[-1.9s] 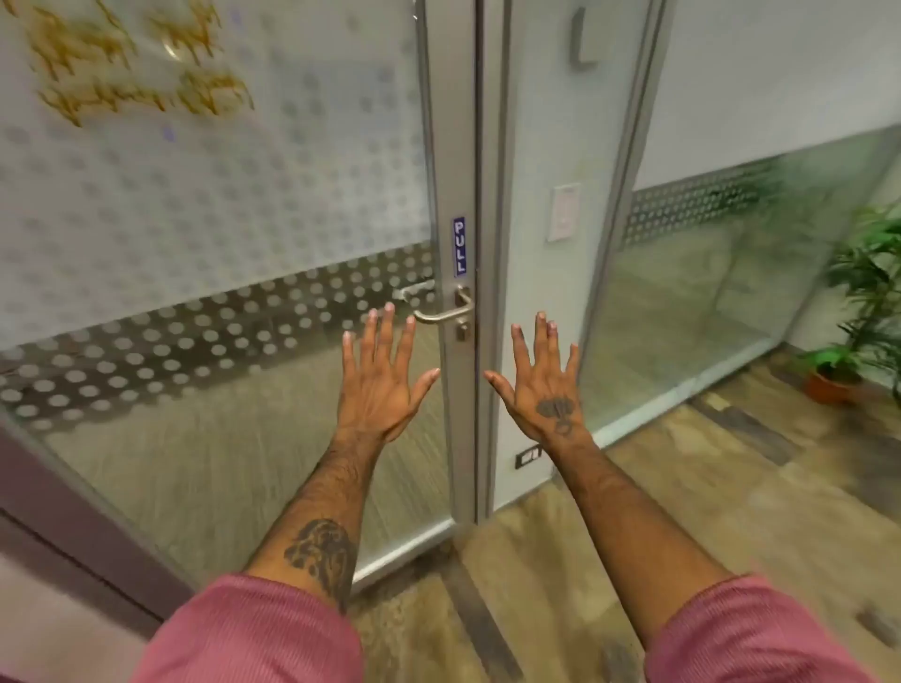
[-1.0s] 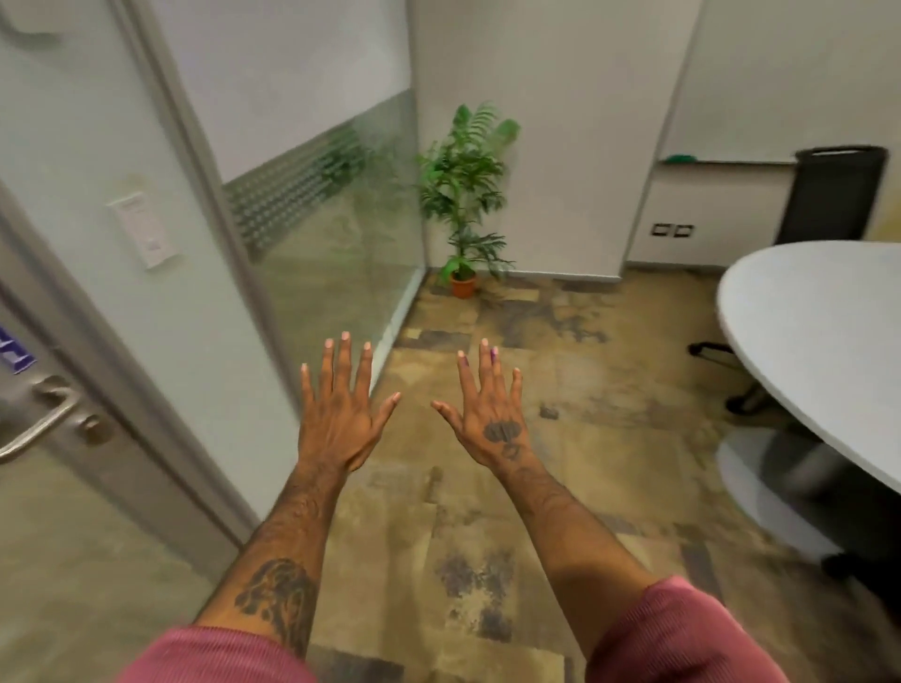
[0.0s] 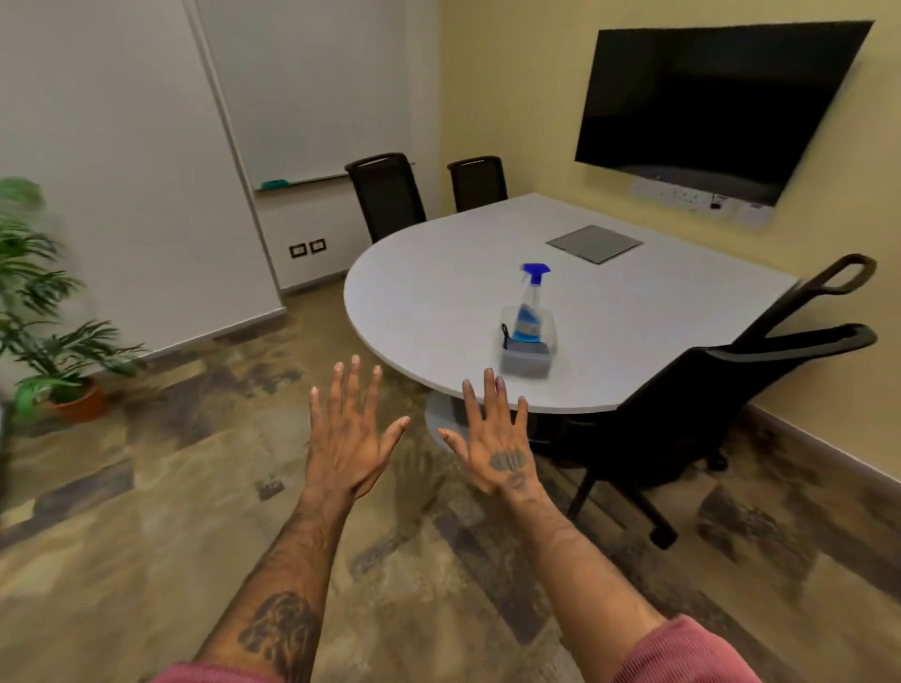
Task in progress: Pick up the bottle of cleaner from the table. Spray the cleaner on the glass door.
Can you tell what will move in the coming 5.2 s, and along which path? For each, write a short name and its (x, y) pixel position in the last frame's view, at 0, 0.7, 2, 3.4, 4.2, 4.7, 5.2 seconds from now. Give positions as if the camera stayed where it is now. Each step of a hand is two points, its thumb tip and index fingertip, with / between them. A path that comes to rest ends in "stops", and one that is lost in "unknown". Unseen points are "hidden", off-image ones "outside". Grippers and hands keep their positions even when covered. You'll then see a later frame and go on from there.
clear spray bottle with blue trigger: (529, 310) (529, 310) (529, 310) (516, 249) (397, 236) (215, 315) outside
left hand: (401, 418)/(370, 371) (465, 324)/(448, 296) (509, 303)/(501, 298) (509, 262)/(504, 253) (401, 261)/(384, 244) (232, 353)/(193, 333) outside
right hand: (445, 425)/(471, 390) (498, 343)/(524, 320) (533, 293)/(543, 288) (515, 221)/(519, 217) (395, 201)/(389, 198) (195, 266)/(185, 257) outside

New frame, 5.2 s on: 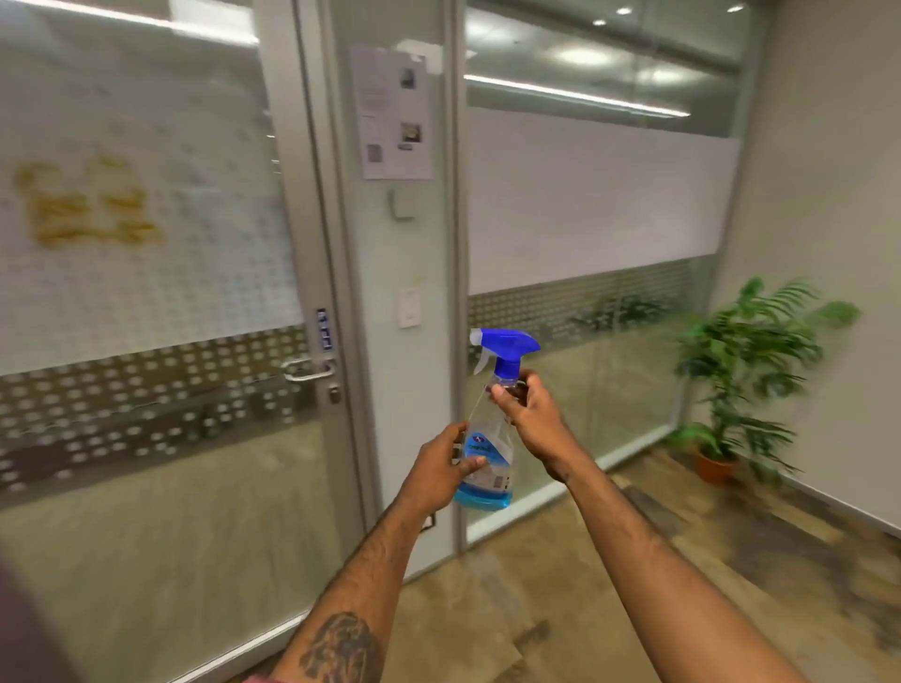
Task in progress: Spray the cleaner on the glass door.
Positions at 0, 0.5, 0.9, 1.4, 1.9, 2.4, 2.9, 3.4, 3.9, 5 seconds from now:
clear spray bottle with blue trigger: (491, 430) (330, 389) (231, 374) (108, 340) (88, 317) (90, 298) (63, 259) (47, 249) (57, 256) (115, 255)
left hand: (483, 454)/(478, 426) (325, 413)/(321, 395) (226, 393)/(219, 376) (106, 358)/(107, 341) (82, 330)/(91, 314) (90, 309)/(109, 299) outside outside outside outside
right hand: (493, 385)/(498, 375) (325, 348)/(326, 341) (219, 331)/(225, 330) (96, 293)/(105, 288) (56, 253)/(65, 247) (58, 220)/(52, 231) (33, 178)/(26, 188) (10, 176)/(39, 200) (32, 177)/(52, 207) (113, 178)/(107, 190)

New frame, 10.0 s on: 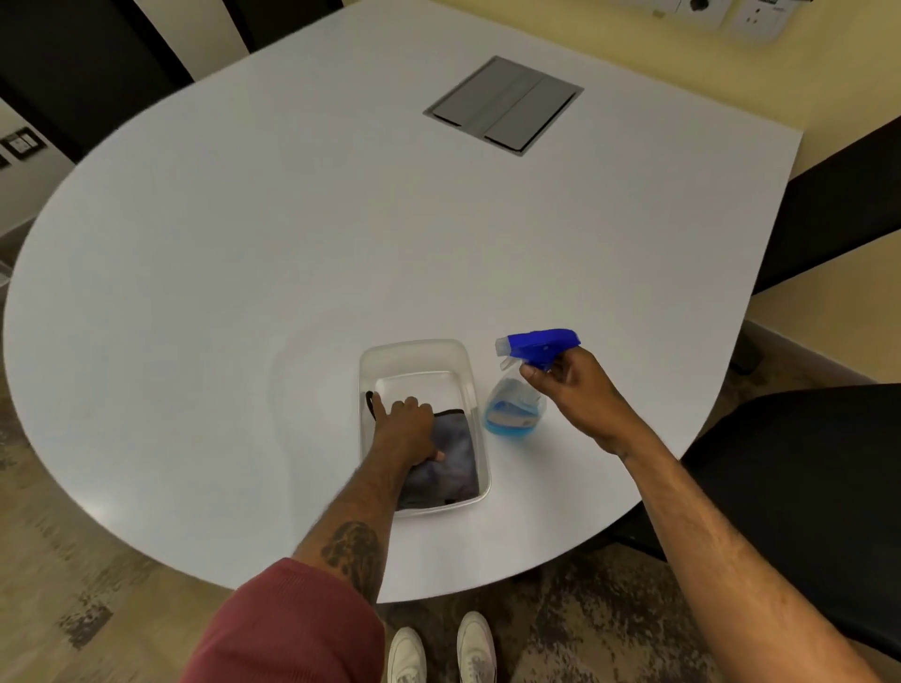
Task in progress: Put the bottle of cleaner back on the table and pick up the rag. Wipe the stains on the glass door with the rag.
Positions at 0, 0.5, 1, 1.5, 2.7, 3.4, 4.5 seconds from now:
gray rag with black trim: (435, 460) (433, 459) (412, 430) (234, 616) hidden hidden hidden
left hand: (442, 454)/(422, 419) (442, 448)/(421, 420) (427, 412)/(414, 384) (224, 575)/(235, 508) unknown
right hand: (523, 367)/(525, 350) (523, 385)/(535, 351) (512, 428)/(528, 436) (253, 580)/(316, 453) unknown

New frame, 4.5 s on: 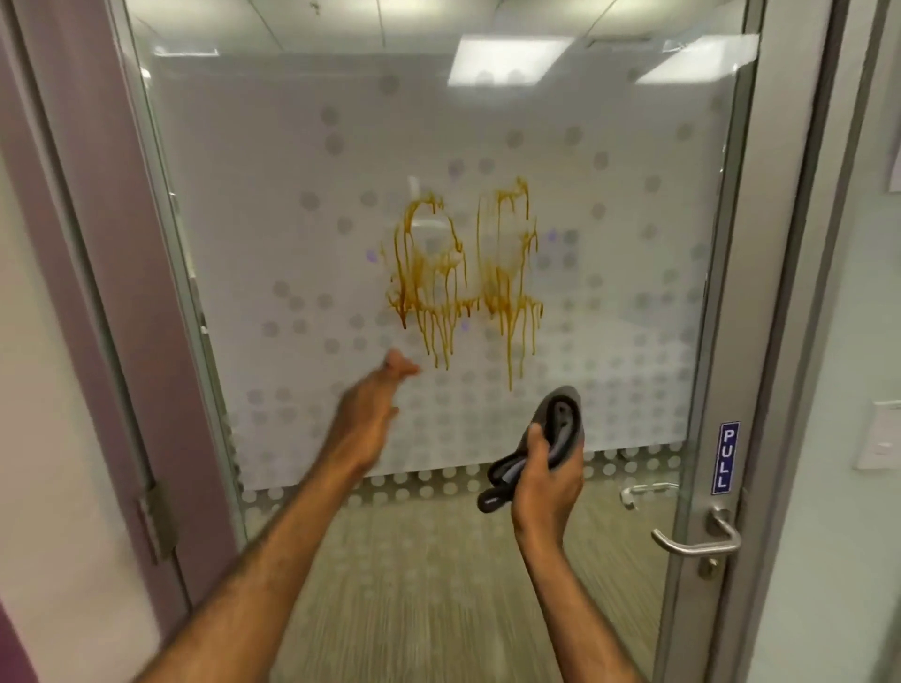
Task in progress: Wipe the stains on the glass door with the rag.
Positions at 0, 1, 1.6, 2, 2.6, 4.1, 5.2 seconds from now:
gray rag with black trim: (546, 439) (454, 376) (468, 361) (525, 336) (527, 270) (420, 286) (426, 290)
left hand: (394, 349)/(431, 363) (314, 261)/(284, 211) (313, 261)/(285, 211) (314, 262)/(283, 210) (315, 264)/(282, 210) (310, 261)/(288, 212) (300, 257)/(274, 211)
right hand: (534, 428)/(563, 409) (415, 368)/(450, 339) (428, 355)/(464, 322) (497, 304)/(537, 283) (490, 246)/(535, 213) (384, 311)/(382, 265) (387, 290)/(404, 247)

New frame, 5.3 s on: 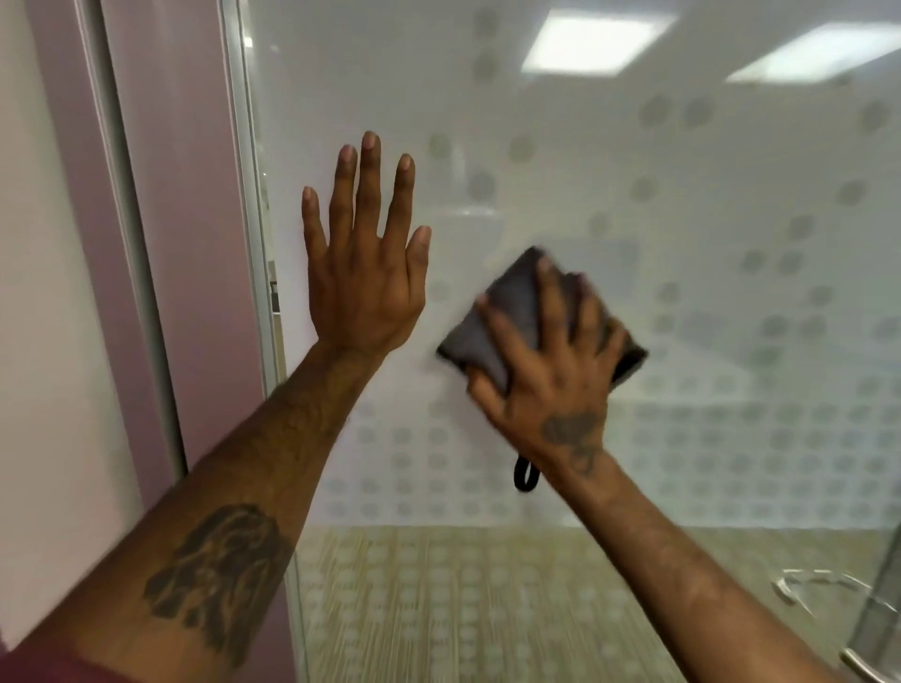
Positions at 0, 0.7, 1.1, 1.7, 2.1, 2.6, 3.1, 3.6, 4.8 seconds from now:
gray rag with black trim: (539, 337) (465, 394) (623, 428) (583, 515) (731, 387) (795, 432) (734, 406) (640, 347) (587, 548)
left hand: (424, 225)/(395, 157) (427, 224)/(398, 156) (428, 223)/(397, 153) (423, 222)/(397, 150) (426, 225)/(397, 151) (400, 233)/(379, 165) (417, 228)/(390, 155) (417, 227)/(389, 156) (490, 450)/(481, 426)
right hand: (479, 351)/(495, 293) (406, 415)/(417, 356) (567, 436)/(581, 384) (532, 532)/(537, 481) (682, 338)/(746, 316) (764, 387)/(817, 366) (676, 402)/(713, 351) (585, 372)/(592, 318) (564, 602)/(539, 554)

